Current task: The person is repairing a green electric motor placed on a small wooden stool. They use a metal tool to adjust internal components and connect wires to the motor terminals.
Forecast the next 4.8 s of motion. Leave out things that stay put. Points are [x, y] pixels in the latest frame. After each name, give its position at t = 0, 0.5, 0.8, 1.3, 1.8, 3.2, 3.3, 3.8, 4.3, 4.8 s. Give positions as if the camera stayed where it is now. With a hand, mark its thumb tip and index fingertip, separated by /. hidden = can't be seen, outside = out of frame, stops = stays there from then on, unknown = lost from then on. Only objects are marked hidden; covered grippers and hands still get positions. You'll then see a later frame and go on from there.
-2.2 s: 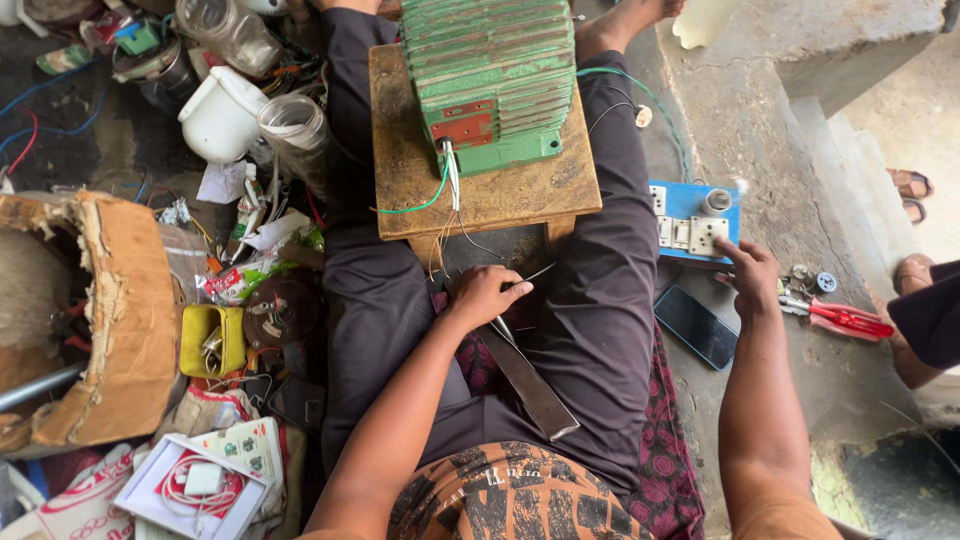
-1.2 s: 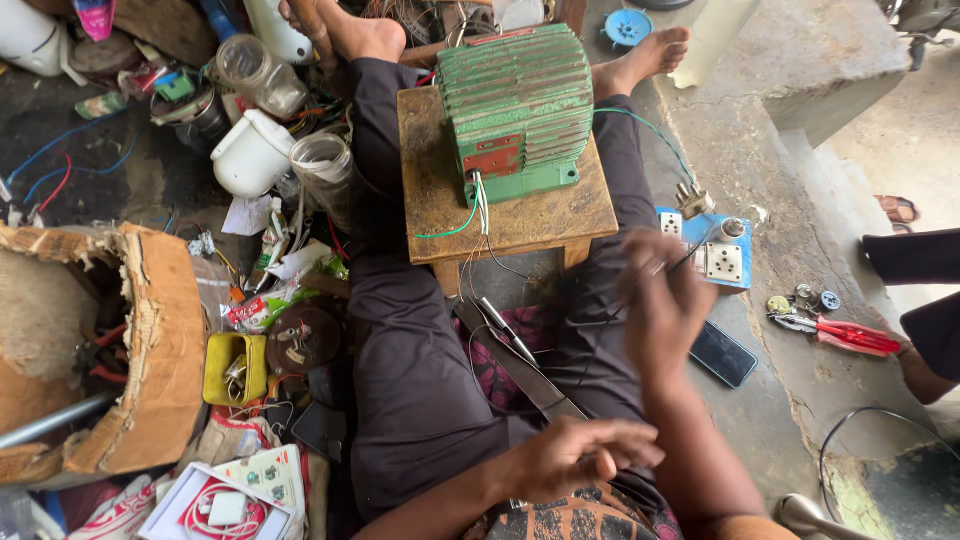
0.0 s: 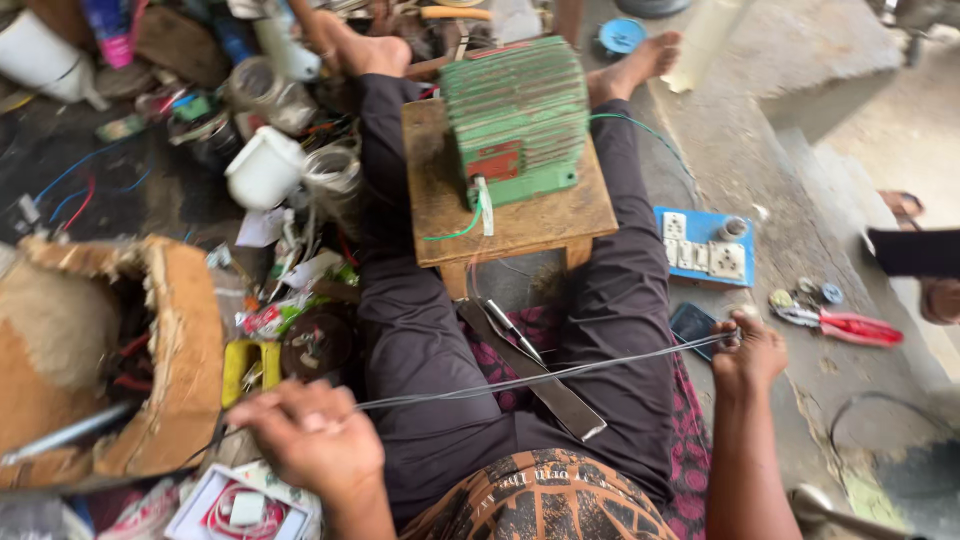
grey two-wire test lead with white plug: [533, 378] [533, 370] [565, 424] [595, 422] [582, 413] [544, 364] [544, 363] [547, 365] [554, 363] [568, 350]
left hand: [228, 420]/[272, 402] [300, 382]/[304, 348] [433, 362]/[452, 358] [417, 364]/[433, 369] [434, 373]/[448, 362] [398, 303]/[412, 294] [396, 302]/[411, 292] [395, 300]/[411, 292] [397, 299]/[412, 291] [451, 339]/[460, 333]
right hand: [744, 314]/[762, 321] [728, 288]/[734, 275] [673, 231]/[697, 208] [668, 229]/[682, 220] [632, 290]/[632, 289] [586, 232]/[588, 225] [566, 211]/[566, 205] [532, 206]/[526, 205] [544, 203]/[544, 205] [545, 204]/[543, 200]

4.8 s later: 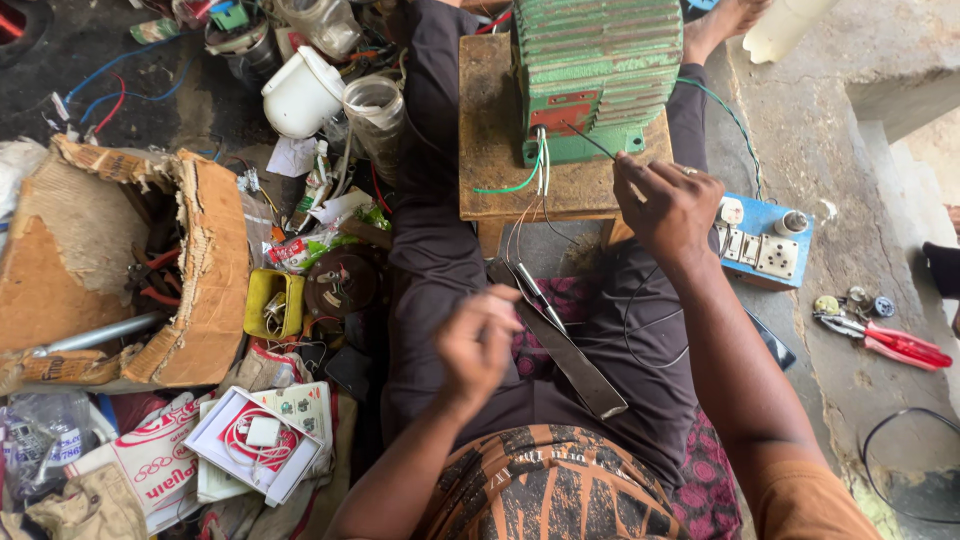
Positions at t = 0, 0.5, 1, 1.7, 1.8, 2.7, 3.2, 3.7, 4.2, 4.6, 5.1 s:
grey two-wire test lead with white plug: [624, 330] [631, 332] [634, 332] [633, 332] [633, 330] [624, 326] [608, 332] [602, 335] [602, 334] [608, 331] [615, 330]
left hand: [500, 302]/[509, 296] [566, 310]/[571, 301] [546, 319]/[554, 309] [478, 292]/[493, 289] [477, 281]/[490, 283] [467, 262]/[471, 262] stops
right hand: [621, 168]/[620, 163] [625, 167]/[623, 162] [622, 169]/[622, 162] [621, 171]/[620, 164] [620, 171]/[619, 164] [620, 171]/[620, 165] [525, 216]/[523, 208] [518, 223]/[517, 215] [518, 221]/[518, 214] [588, 176]/[589, 177] [611, 174]/[611, 170]

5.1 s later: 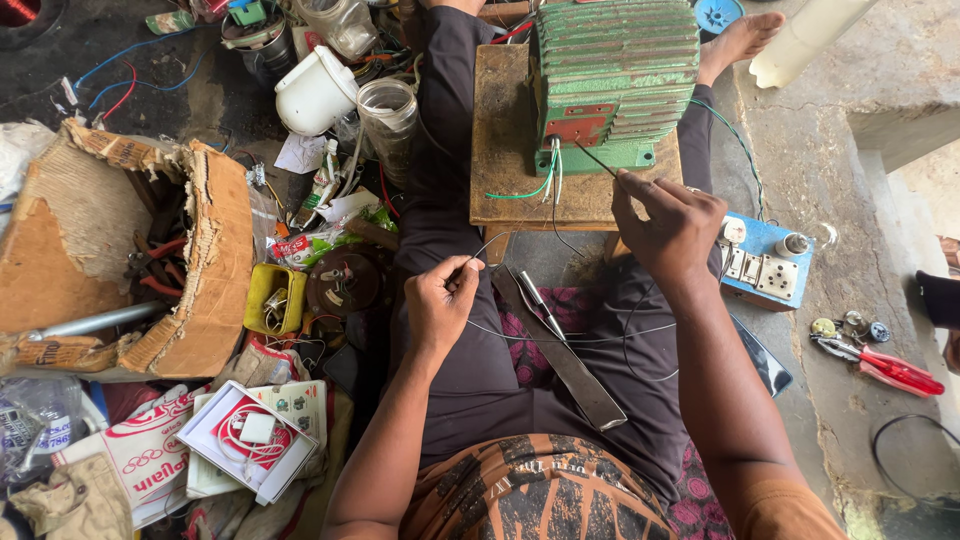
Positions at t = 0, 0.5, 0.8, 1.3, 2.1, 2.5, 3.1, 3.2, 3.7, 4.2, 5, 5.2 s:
grey two-wire test lead with white plug: [619, 336] [614, 335] [605, 334] [606, 335] [594, 299] [603, 296] [608, 300] [607, 300] [619, 300] [628, 304] [646, 309] [647, 281]
left hand: [474, 261]/[479, 262] [471, 262]/[476, 261] [458, 261]/[467, 258] [465, 261]/[477, 263] [402, 224]/[420, 226] [494, 133]/[503, 146] [496, 141]/[506, 160] [496, 138]/[506, 159] [494, 134]/[501, 157] [493, 137]/[501, 160] [479, 145]/[488, 167] [390, 164]/[414, 175]
right hand: [623, 180]/[623, 177] [649, 212]/[654, 211] [645, 304]/[646, 293] [640, 310]/[643, 298] [642, 309]/[644, 295] [642, 308]/[645, 296] [655, 219]/[659, 211] [633, 192]/[637, 183] [626, 174]/[627, 170] [640, 181]/[640, 178] [726, 181]/[723, 181] [737, 207]/[724, 220]

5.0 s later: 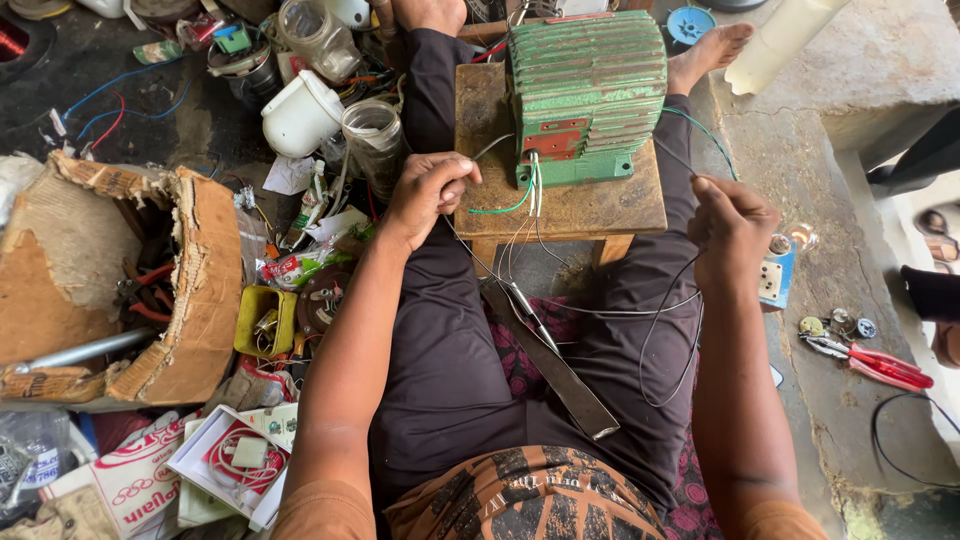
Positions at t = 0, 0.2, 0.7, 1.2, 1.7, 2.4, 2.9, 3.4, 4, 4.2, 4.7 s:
grey two-wire test lead with white plug: [630, 312] [628, 285] [594, 368] [592, 369] [561, 386] [560, 370] [569, 359] [582, 356] [589, 358] [584, 362] [599, 341]
left hand: [457, 159]/[468, 180] [369, 181]/[393, 191] [483, 309]/[498, 316] [490, 309]/[504, 319] [471, 302]/[489, 312] [472, 283]/[486, 289] [470, 283]/[481, 284] [467, 288]/[481, 292] [480, 288]/[492, 293] [484, 294]/[497, 301] [429, 259]/[442, 260]
right hand: [701, 182]/[699, 183] [712, 207]/[701, 221] [616, 307]/[615, 301] [613, 312]/[614, 304] [568, 303]/[568, 296] [565, 293]/[567, 287] [586, 302]/[589, 292] [613, 316]/[618, 310] [613, 316]/[618, 306] [613, 317]/[618, 307] [579, 342]/[582, 335]

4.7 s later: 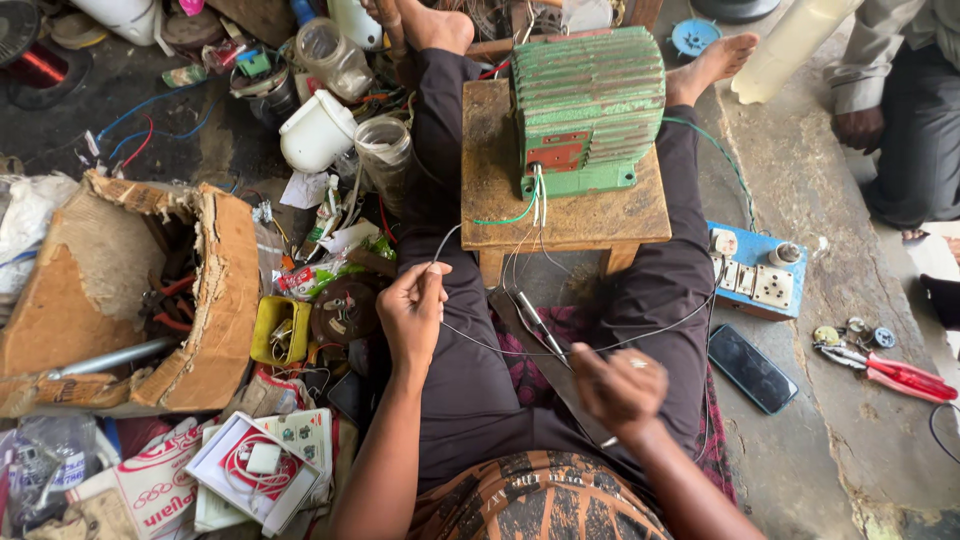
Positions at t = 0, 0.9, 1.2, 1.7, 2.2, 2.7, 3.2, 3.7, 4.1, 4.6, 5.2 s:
grey two-wire test lead with white plug: [600, 348] [579, 348] [580, 349] [588, 340] [670, 340] [641, 363] [659, 369] [588, 378] [690, 304] [713, 314] [713, 314]
left hand: [435, 269]/[448, 270] [446, 277]/[460, 280] [447, 279]/[462, 281] [428, 303]/[451, 307] [547, 344]/[564, 340] [535, 352]/[553, 346] [508, 353]/[525, 344] [536, 375]/[541, 364] [449, 206]/[461, 193] [577, 135]/[565, 128] [646, 189]/[604, 166]
right hand: [581, 349]/[583, 341] [570, 265]/[573, 256] [560, 271]/[561, 261] [603, 316]/[606, 310] [585, 372]/[588, 356] [713, 234]/[724, 223] [726, 243]/[724, 239] [524, 438]/[528, 384] [862, 342]/[848, 339] [669, 353]/[744, 241] [633, 118]/[647, 44]

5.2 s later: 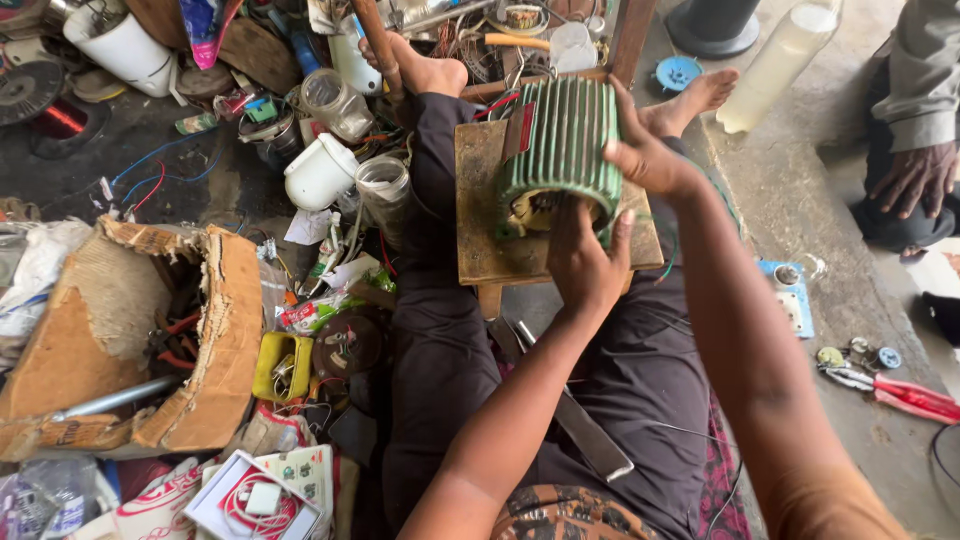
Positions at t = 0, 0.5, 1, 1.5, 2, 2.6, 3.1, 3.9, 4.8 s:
left hand: [623, 220]/[582, 199] [527, 212]/[478, 174] [535, 196]/[514, 193] [535, 195]/[495, 163] [538, 198]/[490, 163] [534, 196]/[493, 160] [487, 190]/[503, 183] [472, 188]/[481, 210] [523, 222]/[488, 165]
right hand: [607, 153]/[616, 86] [546, 287]/[563, 287] [525, 281]/[540, 271] [554, 279]/[567, 268] [567, 277]/[581, 260] [536, 291]/[561, 244] [503, 284]/[525, 265] [625, 374]/[607, 258] [563, 435]/[545, 385]

